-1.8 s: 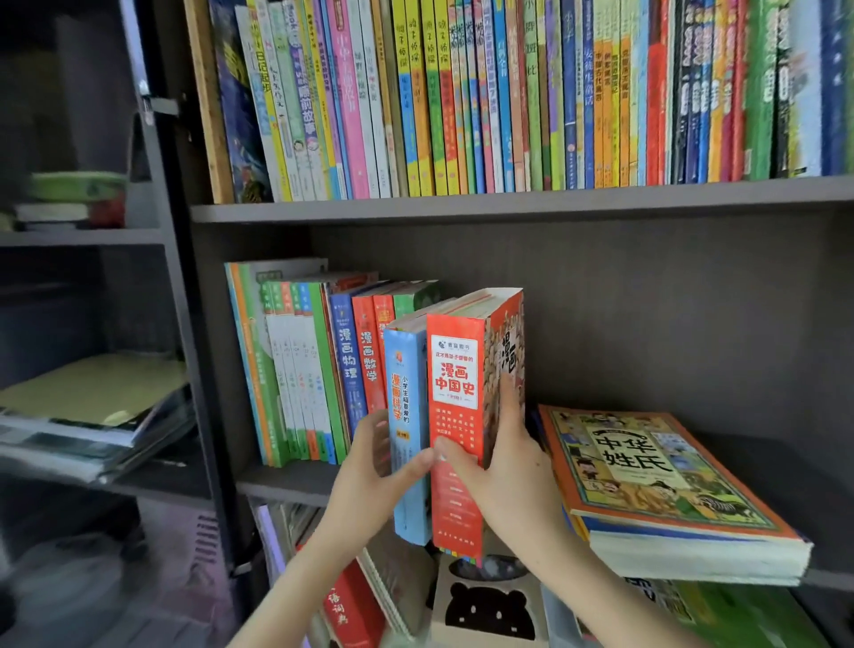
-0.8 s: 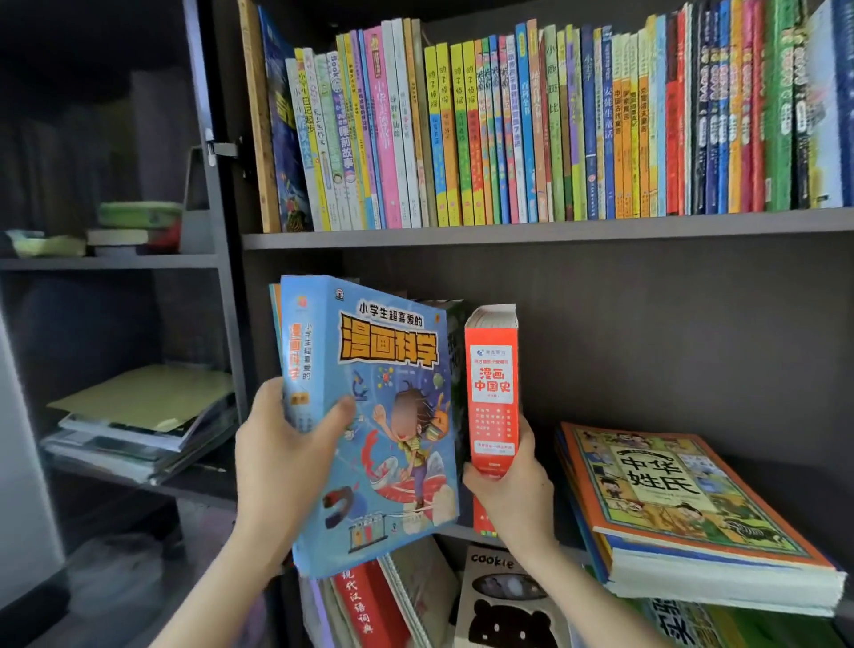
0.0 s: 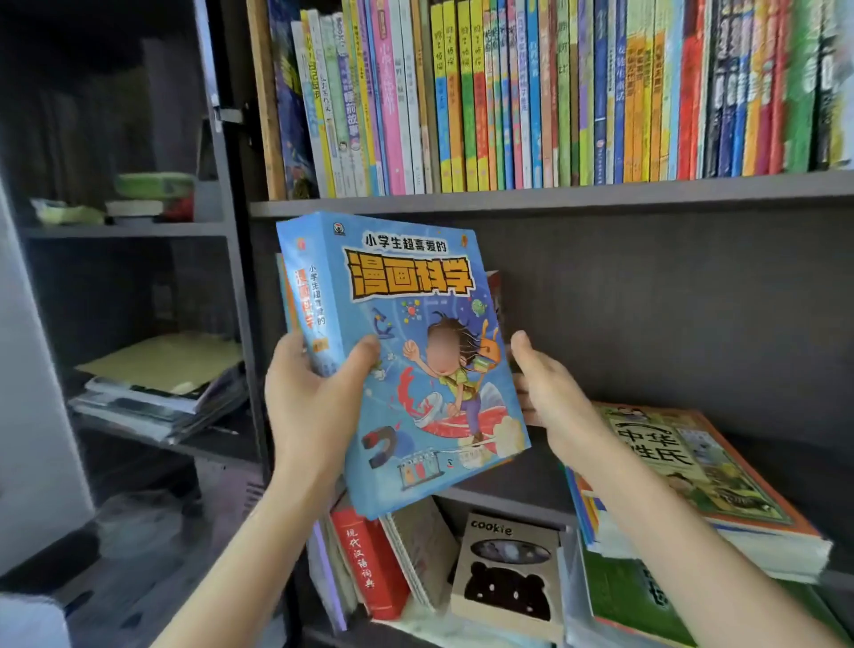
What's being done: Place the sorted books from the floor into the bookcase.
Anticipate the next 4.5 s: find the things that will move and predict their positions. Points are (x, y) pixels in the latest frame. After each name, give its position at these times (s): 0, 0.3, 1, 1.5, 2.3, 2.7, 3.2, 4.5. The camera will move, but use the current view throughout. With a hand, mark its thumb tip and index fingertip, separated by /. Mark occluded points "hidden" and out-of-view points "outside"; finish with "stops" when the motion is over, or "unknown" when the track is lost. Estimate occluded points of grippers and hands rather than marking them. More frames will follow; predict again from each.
blue science comic book: (407, 361) (492, 365) (496, 404) (486, 399) (525, 368) (504, 375) (506, 367) (507, 360)
set of thin books with orange cover: (687, 478) (687, 478) (687, 478) (687, 478) (687, 478) (687, 478) (687, 478) (646, 518)
left hand: (371, 338)/(346, 338) (476, 376)/(448, 365) (496, 369)/(432, 293) (483, 360)/(440, 301) (507, 470)/(484, 442) (512, 427)/(482, 411) (504, 414)/(481, 423) (592, 533)/(590, 547)
right hand: (503, 337)/(486, 355) (518, 392)/(525, 350) (543, 384)/(524, 358) (523, 392)/(529, 379) (466, 409)/(544, 362) (474, 405)/(503, 353) (483, 418)/(505, 369) (724, 540)/(731, 548)

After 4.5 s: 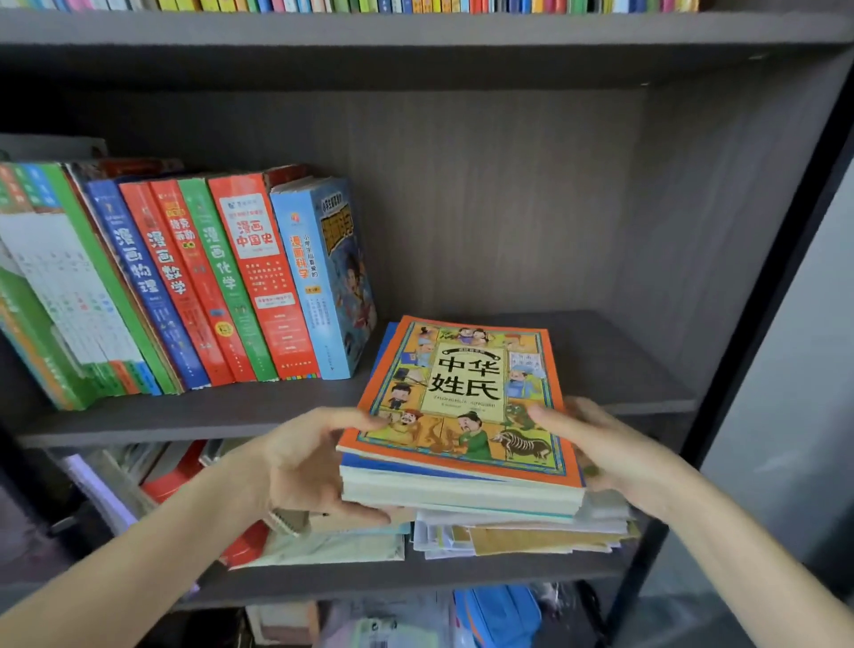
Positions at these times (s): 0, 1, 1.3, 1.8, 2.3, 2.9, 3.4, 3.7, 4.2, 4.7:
set of thin books with orange cover: (463, 408) (456, 312) (444, 313) (433, 300) (368, 310) (364, 294) (368, 279) (368, 279) (368, 279) hidden
left hand: (400, 443)/(409, 452) (421, 357)/(383, 311) (409, 299)/(368, 246) (431, 276)/(367, 269) (371, 303)/(333, 247) (339, 281)/(321, 303) (306, 362)/(305, 398) (305, 506)/(318, 546) outside unknown
right hand: (519, 413)/(527, 415) (486, 330)/(490, 290) (478, 337)/(482, 289) (364, 371)/(433, 291) (355, 364)/(369, 284) (341, 354)/(359, 278) (407, 429)/(406, 381) (417, 421)/(406, 380) (397, 545)/(387, 497) outside

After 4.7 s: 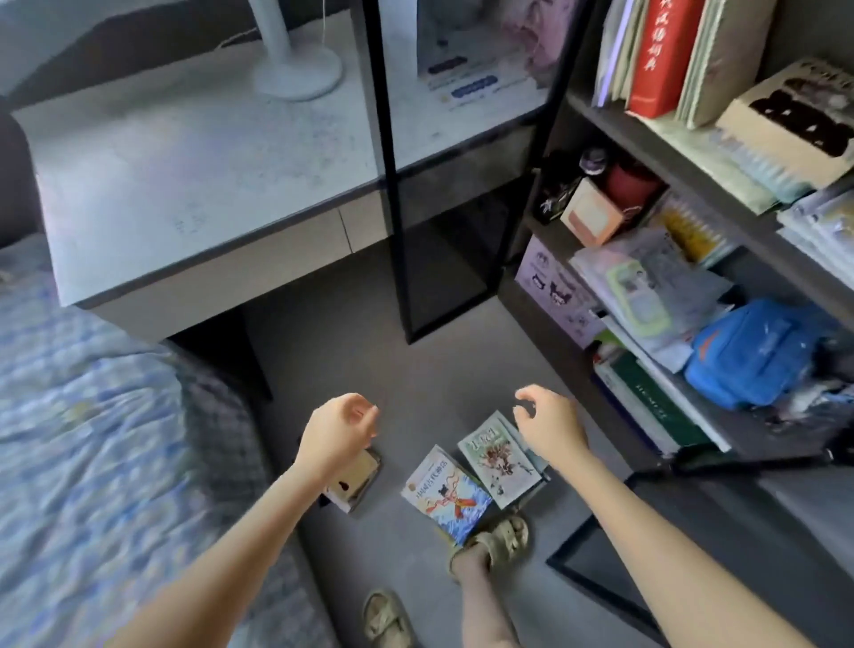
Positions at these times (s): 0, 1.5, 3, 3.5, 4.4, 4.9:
thick tan insect book: (352, 478) (352, 478) (338, 463) (349, 449) hidden hidden
bunch of books with purple and white cover: (336, 501) (336, 501) (319, 486) (323, 472) hidden hidden
left hand: (372, 410)/(376, 422) (413, 508)/(410, 523) (325, 463)/(326, 473) (335, 451)/(330, 454) outside unknown
right hand: (521, 403)/(516, 392) (440, 478)/(445, 465) (344, 453)/(347, 461) (360, 448)/(362, 453) outside unknown

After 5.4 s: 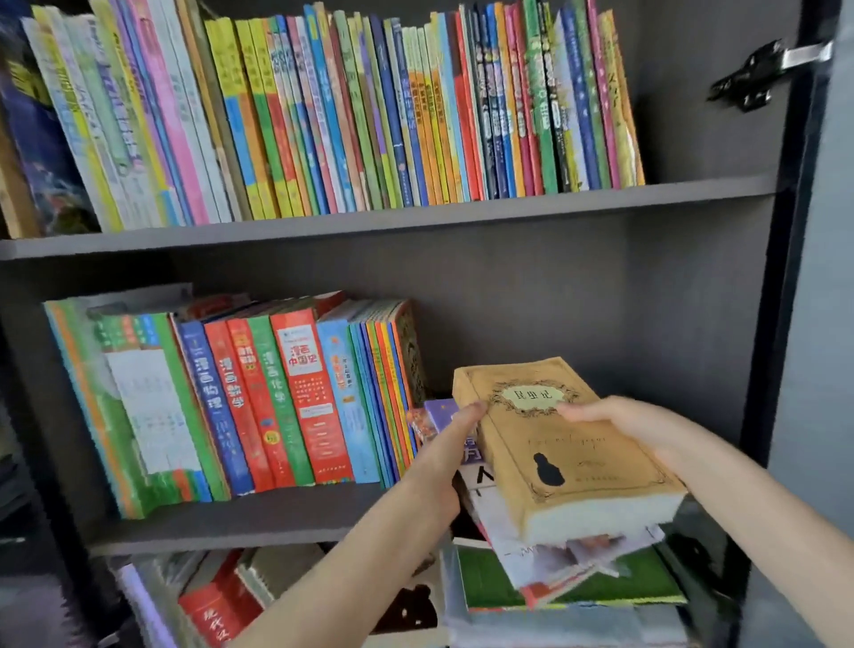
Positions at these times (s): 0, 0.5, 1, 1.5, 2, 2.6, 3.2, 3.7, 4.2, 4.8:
thick tan insect book: (560, 441) (558, 455) (586, 438) (640, 448) stops
bunch of books with purple and white cover: (496, 514) (511, 520) (518, 500) (490, 434) (490, 389) (496, 391) (454, 373) (429, 388) (426, 382) (433, 381)
left hand: (498, 405)/(499, 430) (493, 462)/(496, 471) (513, 477)/(506, 475) (465, 416)/(446, 406) (489, 433)/(457, 390) (512, 391)/(455, 350) (467, 375)/(430, 373) (422, 403)/(393, 427) (420, 396)/(396, 423) (416, 401)/(391, 430)
right hand: (547, 414)/(550, 432) (541, 415)/(580, 384) (559, 472)/(555, 418) (572, 382)/(575, 412) (503, 372)/(508, 342) (510, 390)/(501, 354) (431, 455)/(441, 432) (420, 441)/(432, 377) (428, 437)/(441, 389) (446, 438)/(462, 402)

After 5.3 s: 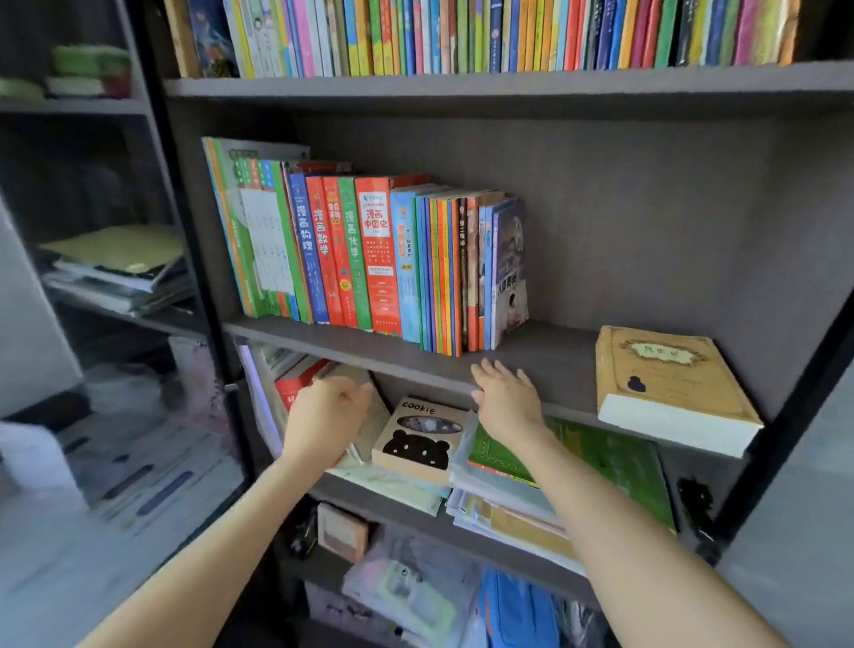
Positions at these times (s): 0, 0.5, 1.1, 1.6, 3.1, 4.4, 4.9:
left hand: (366, 381)/(358, 419) (231, 573)/(232, 593) outside outside outside outside outside
right hand: (479, 385)/(475, 357) (424, 536)/(411, 517) outside outside outside outside outside

